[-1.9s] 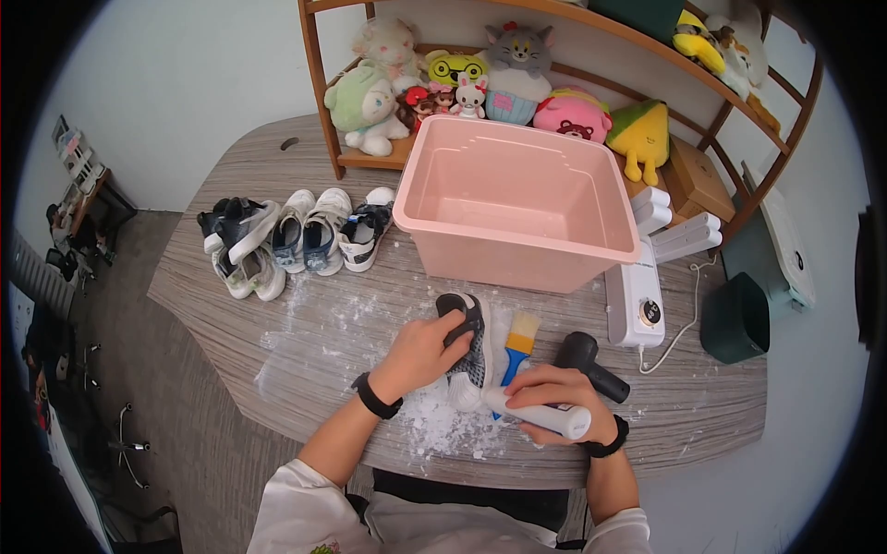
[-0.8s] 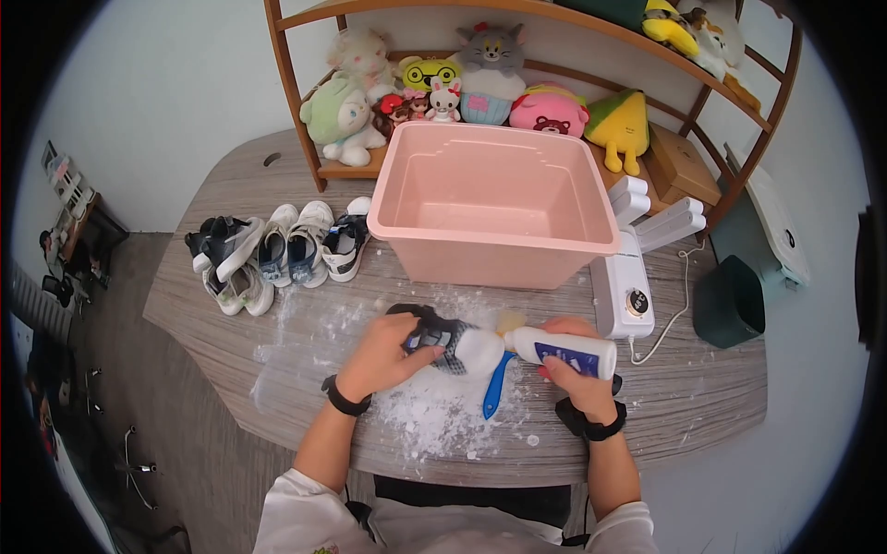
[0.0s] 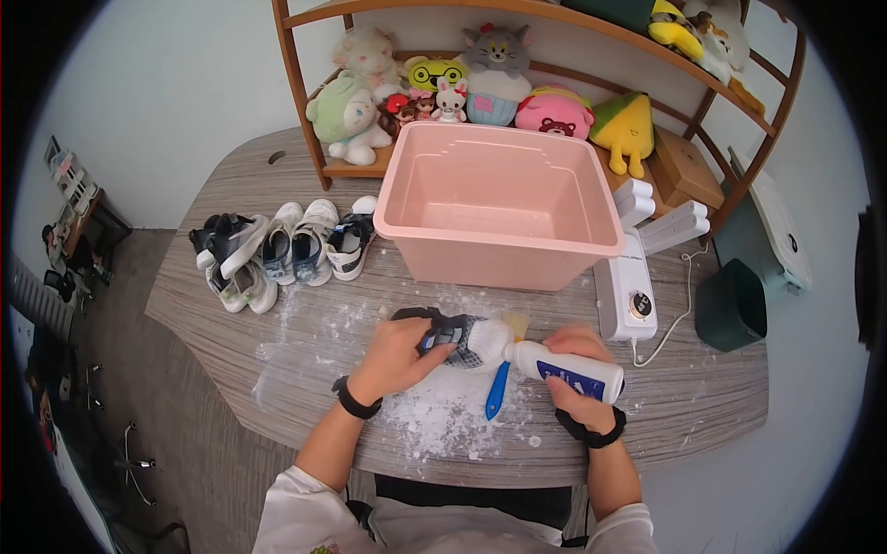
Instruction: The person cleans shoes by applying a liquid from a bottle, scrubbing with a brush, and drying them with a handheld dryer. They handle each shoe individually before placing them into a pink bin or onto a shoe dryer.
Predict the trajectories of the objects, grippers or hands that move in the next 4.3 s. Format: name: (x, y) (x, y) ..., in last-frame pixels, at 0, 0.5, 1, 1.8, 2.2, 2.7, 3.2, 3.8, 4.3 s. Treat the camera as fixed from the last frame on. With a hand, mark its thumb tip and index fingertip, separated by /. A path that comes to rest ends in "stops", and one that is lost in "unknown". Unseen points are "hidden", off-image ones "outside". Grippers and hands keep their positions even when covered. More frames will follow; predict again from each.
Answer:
small plaid sneaker with white sole: (453, 341) (462, 352) (463, 352) (476, 359) (473, 359) (463, 347) stops
white bottle with blue label: (565, 370) (561, 365) (551, 357) (557, 353) (543, 381) (523, 399) (508, 415) (500, 426) (469, 449)
left hand: (449, 348)/(436, 341) (452, 370)/(436, 358) (458, 354)/(441, 350) (475, 378)/(457, 342) (465, 375)/(452, 336) (458, 361)/(444, 329) stops
right hand: (542, 383)/(550, 349) (539, 367)/(551, 336) (529, 360)/(538, 331) (532, 360)/(541, 331) (519, 388)/(518, 360) (498, 407)/(495, 380) (487, 420)/(482, 393) (478, 439)/(473, 412) (468, 444)/(450, 433)

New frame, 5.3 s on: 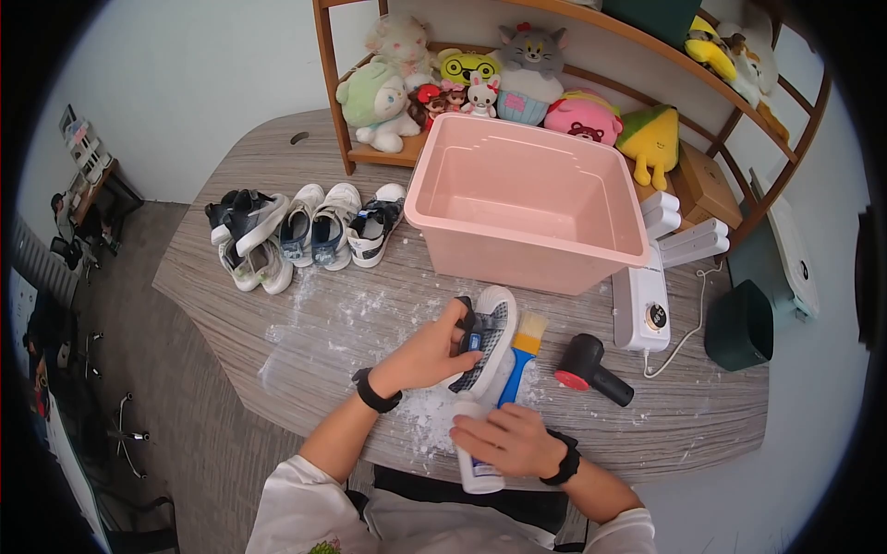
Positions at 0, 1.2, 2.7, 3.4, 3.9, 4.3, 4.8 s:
white bottle with blue label: (477, 447) (546, 376) (585, 320) (598, 316) stops
black and red handheld dryer: (589, 367) (589, 367) (589, 367) (587, 367) (611, 351) (577, 322) (563, 318)
right hand: (474, 445)/(457, 432) (514, 376)/(525, 344) (601, 319)/(586, 301) (606, 393)/(602, 354) (597, 374)/(624, 332) (560, 347)/(585, 310) (553, 336)/(569, 323)

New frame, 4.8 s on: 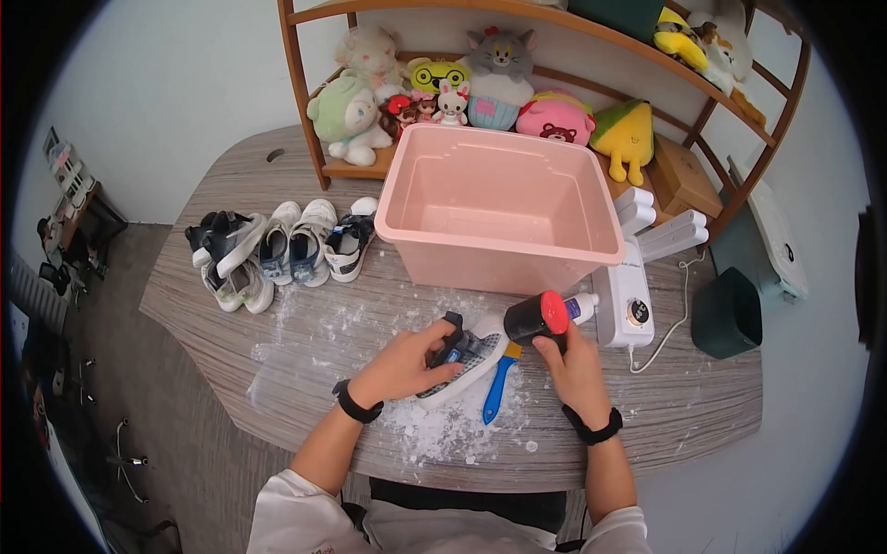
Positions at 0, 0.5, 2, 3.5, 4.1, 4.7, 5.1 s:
small plaid sneaker with white sole: (464, 359) (465, 359) (459, 360) (465, 354) (467, 356) (460, 348) (448, 338)
black and red handheld dryer: (541, 321) (538, 319) (512, 369) (465, 414) (473, 410) (519, 364) (509, 367)
left hand: (458, 372)/(454, 336) (458, 372)/(457, 340) (455, 369)/(452, 339) (456, 367)/(450, 340) (444, 386)/(446, 344) (446, 402)/(423, 380) (460, 399)/(422, 376)
right hand: (533, 339)/(549, 325) (531, 340)/(549, 326) (513, 391)/(529, 362) (481, 426)/(482, 397) (487, 424)/(492, 391) (511, 384)/(531, 361) (497, 399)/(514, 368)

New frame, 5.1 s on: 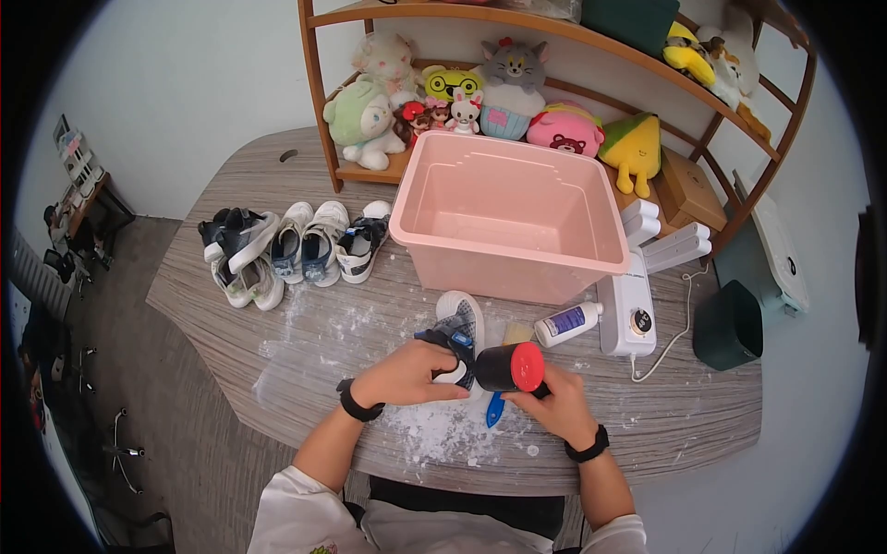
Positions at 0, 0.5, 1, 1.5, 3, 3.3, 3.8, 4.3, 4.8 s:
small plaid sneaker with white sole: (456, 341) (448, 333) (449, 331) (455, 342) (453, 347) (455, 365) stops
black and red handheld dryer: (514, 370) (514, 381) (507, 387) (500, 410) (503, 381) (515, 357) (518, 337) (516, 324) (507, 333)
left hand: (465, 401)/(430, 377) (465, 377)/(423, 362) (464, 375)/(433, 361) (451, 368)/(457, 352) (454, 343)/(447, 344) (464, 342)/(447, 358) (468, 347)/(454, 344) stops
right hand: (501, 402)/(519, 372) (502, 404)/(523, 375) (510, 401)/(526, 374) (511, 409)/(518, 391) (499, 393)/(515, 360) (508, 381)/(529, 348) (519, 360)/(534, 338) (516, 345)/(533, 324) (517, 361)/(527, 326)

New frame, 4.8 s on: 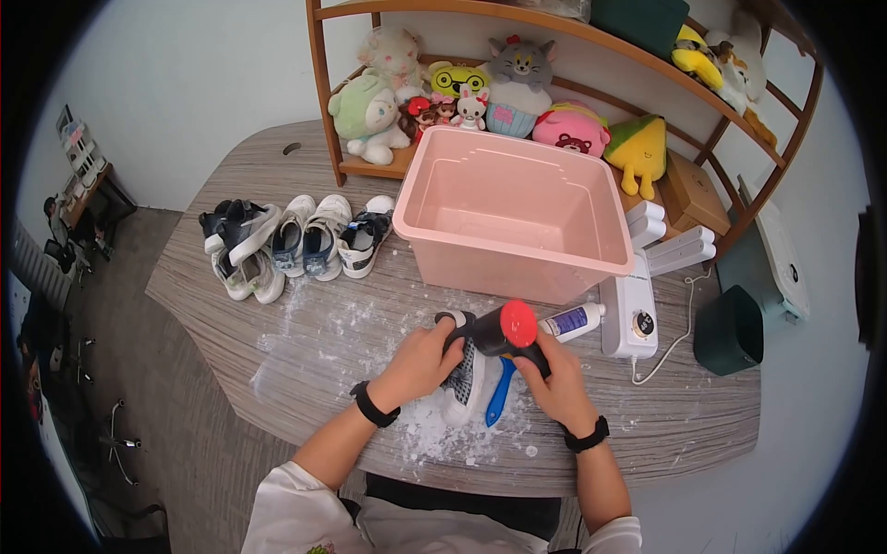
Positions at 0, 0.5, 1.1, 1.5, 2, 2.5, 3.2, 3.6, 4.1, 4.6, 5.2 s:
black and red handheld dryer: (509, 332) (508, 361) (496, 390) (505, 374) (502, 396) (482, 434) (462, 446) (462, 445) (502, 363) (504, 352) (503, 333)
left hand: (463, 343)/(452, 337) (460, 343)/(451, 336) (457, 342)/(448, 335) (455, 338)/(445, 331) (447, 330)/(435, 328) stops
right hand: (518, 361)/(529, 326) (522, 386)/(527, 353) (512, 414)/(517, 381) (518, 403)/(526, 371) (521, 416)/(521, 382) (510, 440)/(502, 415) (490, 461)/(484, 431) (493, 457)/(485, 430) (511, 398)/(520, 365) (512, 384)/(524, 353) (506, 365)/(522, 337)

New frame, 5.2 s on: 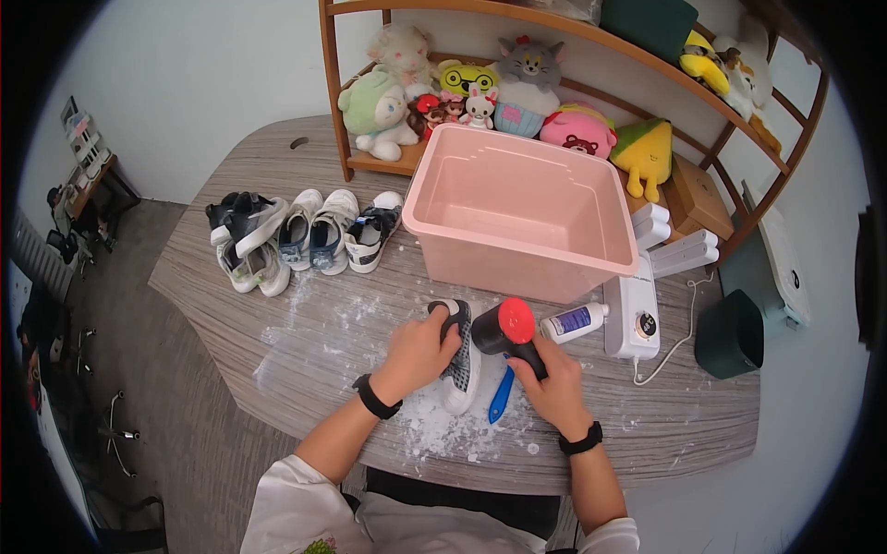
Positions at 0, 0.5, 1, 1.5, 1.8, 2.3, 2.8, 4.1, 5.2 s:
small plaid sneaker with white sole: (459, 355) (458, 355) (458, 353) (458, 355) (457, 356) (459, 354) (458, 354) (487, 367) (729, 247)
black and red handheld dryer: (509, 330) (505, 329) (504, 325) (498, 328) (496, 327) (521, 345) (554, 369) (575, 398) (575, 398)
left hand: (455, 328)/(444, 324) (455, 329)/(442, 326) (454, 329)/(443, 325) (454, 328)/(442, 326) (455, 328)/(443, 325) (455, 326)/(443, 325) (454, 324)/(442, 332) (462, 376)/(483, 326) (451, 334)/(452, 326)
right hand: (510, 362)/(527, 334) (508, 360)/(528, 332) (519, 368)/(531, 328) (514, 376)/(523, 331) (517, 375)/(525, 331) (545, 376)/(545, 340) (588, 389)/(580, 358) (512, 377)/(493, 333) (723, 256)/(731, 253)

